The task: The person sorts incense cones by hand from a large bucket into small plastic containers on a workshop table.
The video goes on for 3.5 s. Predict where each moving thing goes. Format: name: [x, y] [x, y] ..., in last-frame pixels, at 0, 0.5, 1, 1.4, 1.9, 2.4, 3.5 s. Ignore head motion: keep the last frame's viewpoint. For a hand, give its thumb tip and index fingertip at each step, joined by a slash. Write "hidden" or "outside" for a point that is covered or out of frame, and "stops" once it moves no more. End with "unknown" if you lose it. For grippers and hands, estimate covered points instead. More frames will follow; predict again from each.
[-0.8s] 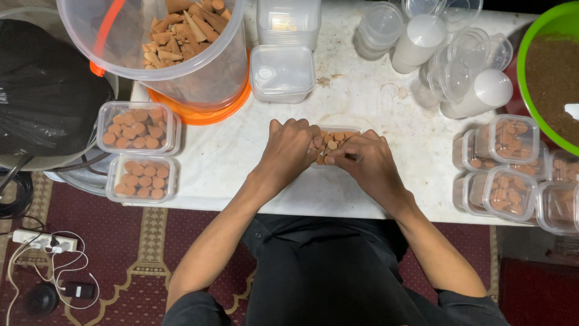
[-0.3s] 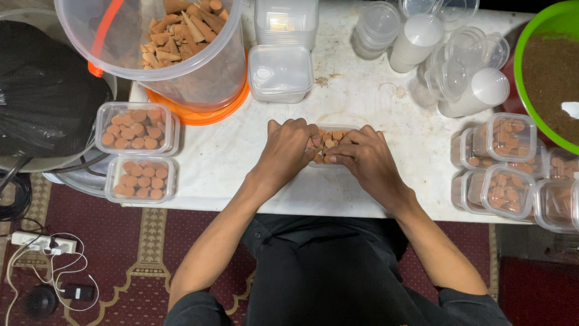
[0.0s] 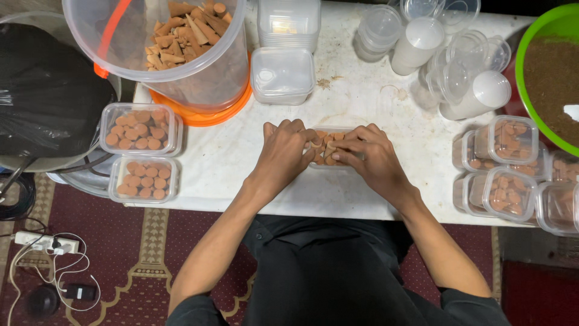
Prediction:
left hand: [309, 151]/[313, 146] [311, 158]/[315, 149] [312, 159]/[314, 148] [311, 154]/[311, 146] [268, 167]/[279, 157] outside [151, 41]/[169, 50]
right hand: [332, 156]/[331, 146] [331, 159]/[331, 151] [331, 160]/[330, 151] [334, 151]/[333, 141] [341, 92]/[339, 86] [181, 8]/[180, 8] [196, 78]/[195, 60]

